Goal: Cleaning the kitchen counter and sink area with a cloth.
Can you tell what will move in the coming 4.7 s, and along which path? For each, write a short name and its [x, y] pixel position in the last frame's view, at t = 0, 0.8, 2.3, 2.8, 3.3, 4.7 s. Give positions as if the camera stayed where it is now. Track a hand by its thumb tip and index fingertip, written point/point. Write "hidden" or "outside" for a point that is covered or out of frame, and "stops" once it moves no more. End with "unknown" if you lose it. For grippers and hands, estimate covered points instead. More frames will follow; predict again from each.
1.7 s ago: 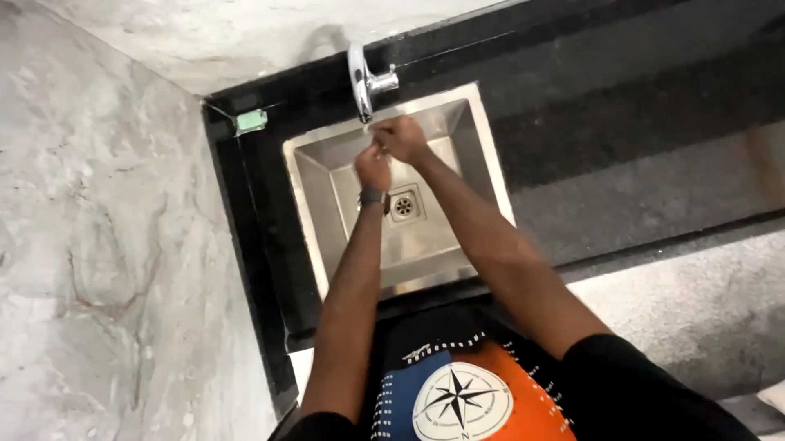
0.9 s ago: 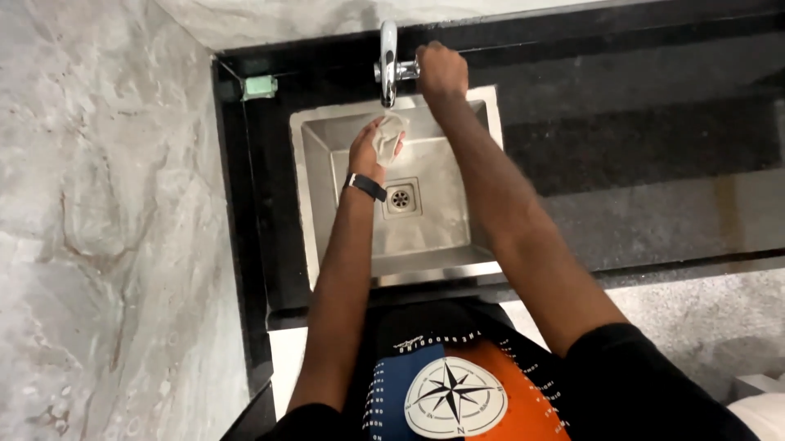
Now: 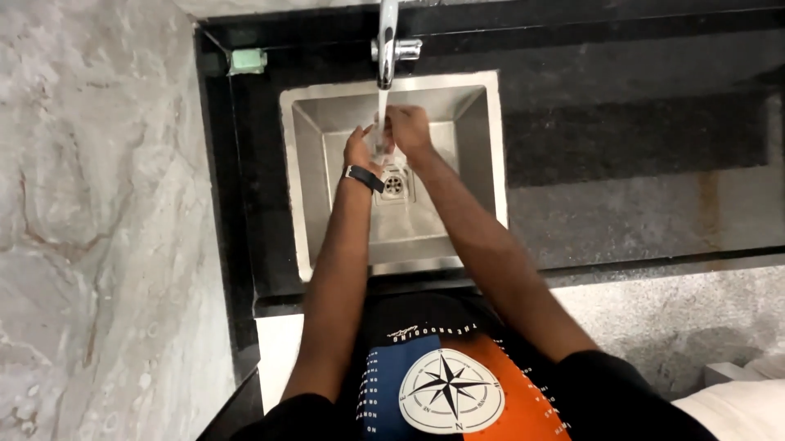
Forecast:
small white cloth: [381, 142] [388, 147] hidden hidden [410, 177] [426, 186]
left hand: [359, 127]/[371, 126] [369, 134]/[386, 131] [413, 167]/[418, 193] [418, 173]/[409, 177] [388, 164]/[405, 195] [424, 195]/[402, 180]
right hand: [386, 105]/[384, 115] [420, 39]/[419, 39] [418, 177]/[430, 185] [414, 159]/[407, 182] [421, 199]/[407, 182] [436, 204]/[433, 196]

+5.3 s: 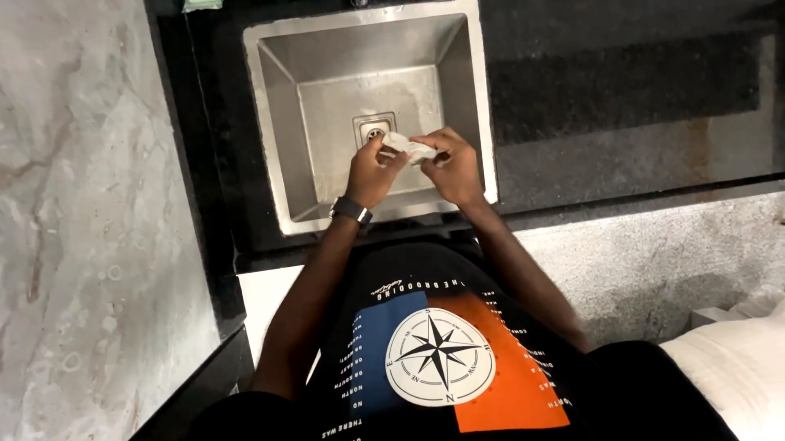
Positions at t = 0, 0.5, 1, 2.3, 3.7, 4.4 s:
small white cloth: [408, 147] [397, 149] [419, 153] [421, 226] [589, 210] [756, 166]
left hand: [409, 154]/[401, 144] [391, 137]/[388, 140] [395, 140]/[386, 143] [422, 255]/[419, 232] [560, 222]/[561, 205] [724, 195]/[724, 176]
right hand: [422, 161]/[413, 138] [418, 161]/[413, 133] [443, 156]/[432, 142] [428, 255]/[423, 235] [603, 244]/[600, 219] [764, 189]/[759, 170]

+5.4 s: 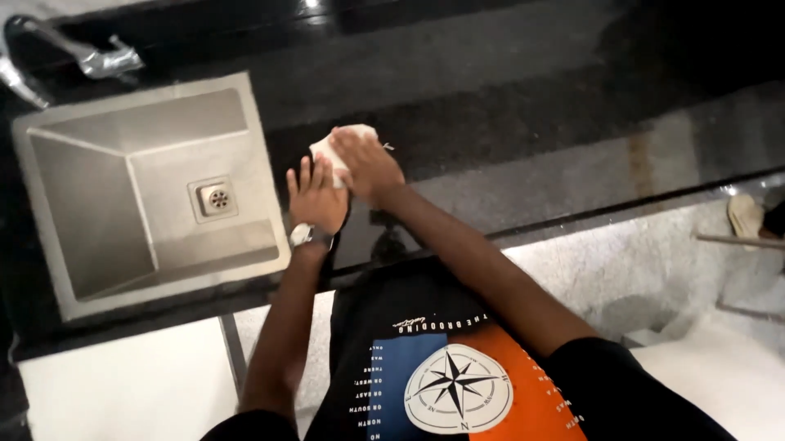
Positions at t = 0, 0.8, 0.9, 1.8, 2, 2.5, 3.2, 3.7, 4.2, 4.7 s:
small white cloth: [342, 151] [476, 186] [476, 183] [460, 78] [412, 51] [280, 65] [401, 31] [444, 118] [431, 181] [458, 233]
left hand: [340, 184]/[328, 160] [468, 185]/[469, 158] [470, 188]/[469, 155] [447, 99]/[441, 64] [401, 67]/[389, 39] [280, 92]/[250, 69] [403, 46]/[378, 15] [438, 141]/[425, 101] [429, 204]/[414, 168] [448, 258]/[444, 252]
right hand: [339, 171]/[336, 135] [469, 203]/[472, 172] [502, 174]/[494, 162] [454, 82]/[463, 54] [404, 55]/[412, 26] [277, 67]/[266, 36] [410, 41]/[405, 11] [445, 129]/[451, 96] [435, 195]/[439, 163] [469, 256]/[468, 236]

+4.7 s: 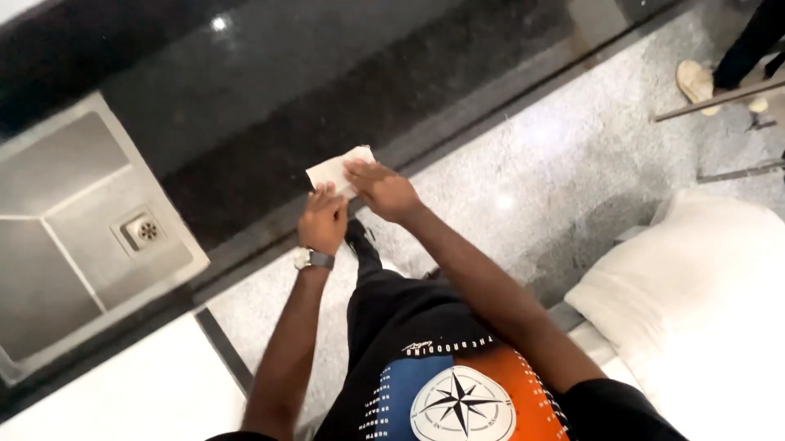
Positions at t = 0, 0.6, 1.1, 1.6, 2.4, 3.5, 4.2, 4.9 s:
small white cloth: [341, 173] [362, 203] [463, 125] [574, 47] outside [491, 27] outside outside
left hand: [344, 201]/[342, 198] [356, 228]/[347, 212] [456, 156]/[451, 142] [561, 84]/[559, 74] [519, 14]/[512, 7] [488, 77]/[481, 56] outside outside
right hand: [355, 190]/[347, 171] [376, 216]/[369, 200] [476, 143]/[473, 119] [581, 48]/[578, 40] outside [490, 44]/[480, 11] outside outside

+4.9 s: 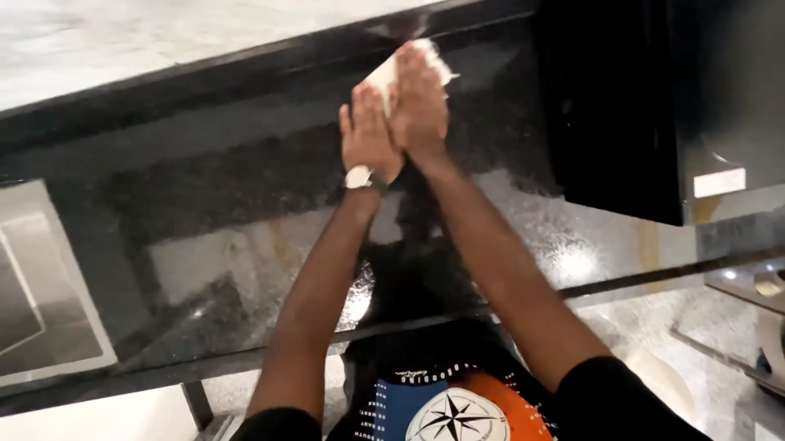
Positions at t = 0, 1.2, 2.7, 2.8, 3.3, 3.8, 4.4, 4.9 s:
small white cloth: [405, 76] [504, 85] [389, 320] [389, 329] [470, 360] [573, 313] [770, 263] outside
left hand: [396, 131]/[376, 89] [488, 134]/[478, 82] [369, 354]/[360, 342] [371, 360]/[363, 351] [461, 365]/[453, 348] [540, 312]/[532, 297] [733, 276]/[737, 251] outside
right hand: [391, 86]/[406, 49] [493, 92]/[523, 56] [374, 328]/[390, 299] [375, 345]/[385, 318] [483, 379]/[481, 361] [589, 349]/[601, 329] outside outside

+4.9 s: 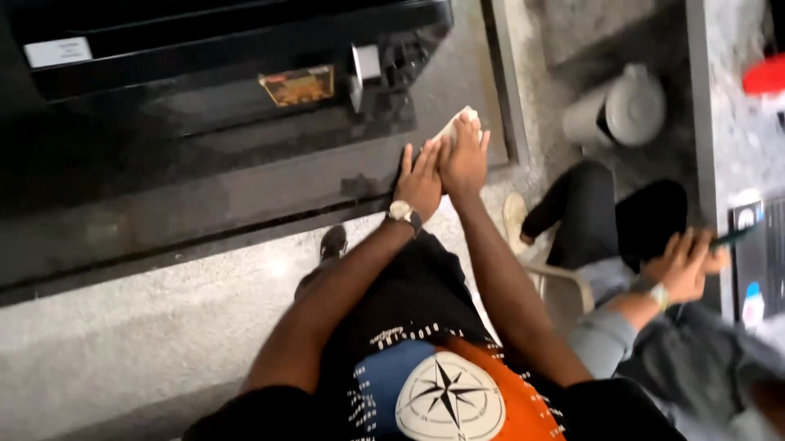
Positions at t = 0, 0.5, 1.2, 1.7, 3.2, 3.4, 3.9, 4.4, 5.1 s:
small white cloth: [453, 134] [340, 139] [272, 153] [383, 152] [313, 214] [345, 206] [508, 158] [480, 134] [337, 135]
left hand: [441, 176]/[437, 150] [373, 192]/[338, 163] [317, 190]/[268, 171] [408, 200]/[382, 164] [317, 234]/[313, 215] [339, 220]/[337, 209] [502, 173]/[499, 171] [474, 163]/[466, 143] [334, 175]/[324, 157]
right hand: [445, 138]/[458, 119] [335, 156]/[325, 121] [265, 166]/[247, 134] [388, 159]/[383, 127] [328, 233]/[325, 212] [361, 226]/[357, 205] [517, 176]/[513, 156] [484, 143]/[480, 126] [321, 143]/[342, 103]

